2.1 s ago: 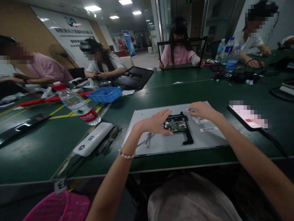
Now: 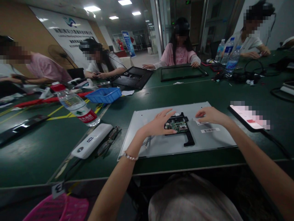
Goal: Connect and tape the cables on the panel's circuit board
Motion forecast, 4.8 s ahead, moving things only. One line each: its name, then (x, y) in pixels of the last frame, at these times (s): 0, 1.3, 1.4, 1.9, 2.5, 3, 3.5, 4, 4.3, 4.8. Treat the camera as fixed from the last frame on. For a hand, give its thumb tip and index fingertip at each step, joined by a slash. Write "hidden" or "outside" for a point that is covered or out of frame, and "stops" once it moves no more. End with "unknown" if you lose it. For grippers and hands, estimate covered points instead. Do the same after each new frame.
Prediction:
long white tape strip: (148, 126) (148, 126) (148, 126) (148, 126) (148, 128) (149, 126) (153, 135) stops
white tape strip: (197, 121) (192, 124) (192, 124) (190, 124) (190, 124) (191, 124) (191, 127) stops
left hand: (176, 133)/(176, 112) (185, 134)/(191, 129) (185, 134)/(191, 129) (182, 128)/(187, 118) (148, 125)/(150, 120) (142, 120)/(144, 119) (148, 130)/(149, 124) (154, 138)/(155, 134) (154, 139)/(155, 133) (157, 141)/(155, 133)
right hand: (199, 120)/(196, 119) (192, 127)/(189, 125) (193, 127)/(190, 126) (194, 121)/(192, 122) (194, 120)/(191, 122) (193, 117)/(189, 118) (160, 149)/(154, 143) (155, 165)/(151, 147) (157, 168)/(153, 147) (162, 167)/(157, 152)

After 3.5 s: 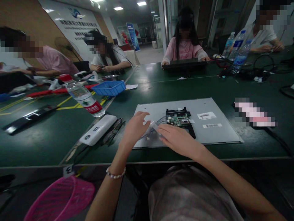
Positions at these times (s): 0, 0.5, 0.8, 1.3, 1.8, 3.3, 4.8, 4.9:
long white tape strip: (155, 127) (156, 128) (157, 128) (156, 129) (156, 127) (159, 130) (152, 118) (152, 118)
white tape strip: (192, 121) (192, 121) (192, 121) (192, 121) (192, 121) (197, 117) stops
short white tape strip: (180, 109) (180, 109) (180, 109) (180, 109) (180, 109) (182, 103) stops
left hand: (150, 121)/(152, 116) (155, 130)/(156, 126) (155, 130)/(157, 126) (158, 132)/(156, 125) (159, 127)/(157, 119) (181, 102)/(183, 101) (148, 112)/(151, 113) (149, 112)/(152, 112)
right hand: (161, 139)/(155, 134) (156, 154)/(153, 138) (158, 157)/(154, 138) (162, 157)/(158, 142) (199, 116)/(195, 117) (199, 113)/(198, 113) (196, 115)/(193, 113) (197, 116)/(193, 114)

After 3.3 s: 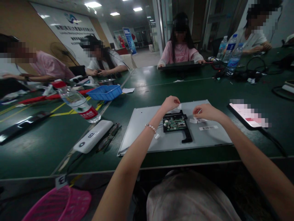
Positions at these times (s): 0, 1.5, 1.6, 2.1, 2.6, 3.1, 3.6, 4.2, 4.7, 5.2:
long white tape strip: (156, 134) (149, 122) (149, 122) (147, 121) (145, 120) stops
short white tape strip: (179, 107) (180, 109) (180, 109) (180, 109) (180, 108) (178, 110) stops
left hand: (177, 105)/(179, 105) (145, 116)/(148, 117) (146, 116)/(149, 116) (175, 123)/(175, 109) (175, 132)/(174, 113) stops
right hand: (195, 116)/(194, 116) (193, 118)/(190, 116) (193, 119)/(190, 117) (193, 122)/(190, 120) (183, 111)/(180, 109) (179, 109)/(178, 110) (179, 113)/(178, 115) (178, 113)/(178, 115) (177, 113)/(175, 114) (179, 109)/(177, 111)

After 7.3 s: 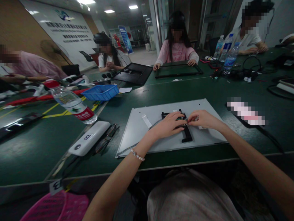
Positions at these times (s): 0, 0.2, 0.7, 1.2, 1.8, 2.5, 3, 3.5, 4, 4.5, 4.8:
long white tape strip: (147, 122) (147, 122) (147, 122) (148, 122) (152, 131) (152, 131) (152, 131) (152, 131) (151, 131) (146, 126) (144, 127)
white tape strip: (188, 123) (189, 123) (189, 122) (189, 122) (189, 123) (188, 124) (188, 124) (188, 123) (187, 122) (190, 119) (192, 117)
left hand: (183, 129)/(188, 125) (183, 129)/(189, 124) (154, 113)/(155, 108) (143, 117)/(146, 117) (148, 125)/(148, 121) (152, 134)/(152, 126) (154, 134)/(152, 124) (154, 133)/(152, 123) (148, 127)/(147, 120) (142, 120)/(145, 122) (144, 118)/(146, 116)
right hand: (190, 124)/(188, 124) (190, 124)/(188, 124) (191, 117)/(189, 120) (191, 118)/(189, 120) (167, 134)/(160, 128) (154, 165)/(152, 142) (154, 166)/(153, 145) (178, 130)/(172, 126) (189, 124)/(186, 123) (193, 118)/(193, 120) (195, 116)/(195, 116)

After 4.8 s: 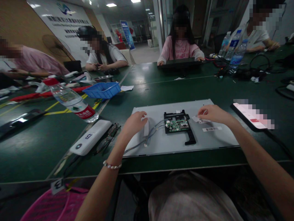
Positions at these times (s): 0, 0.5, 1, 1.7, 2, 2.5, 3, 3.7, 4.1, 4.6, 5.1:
long white tape strip: (147, 128) hidden hidden hidden hidden hidden hidden (147, 137) stops
left hand: (147, 119)/(148, 116) (180, 111)/(179, 109) (178, 112)/(179, 112) (176, 107)/(178, 106) (176, 107)/(178, 106) (172, 108)/(175, 106) (172, 119)/(170, 110) (171, 136)/(170, 111) stops
right hand: (199, 117)/(199, 118) (198, 120)/(195, 116) (199, 120)/(195, 117) (198, 120)/(195, 117) (198, 120)/(195, 117) (198, 117)/(196, 115) (198, 117)/(194, 114) (177, 111)/(178, 111) (181, 111)/(182, 114) (181, 114)/(181, 115) (196, 119)/(192, 114)

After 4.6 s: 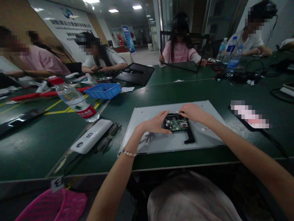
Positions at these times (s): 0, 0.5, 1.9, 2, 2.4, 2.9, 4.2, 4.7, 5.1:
long white tape strip: (147, 136) (147, 136) (147, 136) (147, 136) (147, 136) (147, 136) (149, 123) (154, 132) (155, 133)
left hand: (171, 134)/(170, 111) (171, 134)/(170, 111) (183, 128)/(187, 115) (185, 129)/(190, 119) (185, 132)/(191, 126) (185, 131)/(193, 123) (145, 115)/(144, 115) (149, 126)/(149, 121) (153, 136)/(155, 130)
right hand: (180, 113)/(180, 115) (195, 118)/(191, 114) (193, 123)/(186, 116) (192, 123)/(185, 115) (192, 123)/(185, 114) (194, 121)/(188, 115) (195, 114)/(191, 114) (167, 141)/(159, 130) (153, 167)/(154, 140)

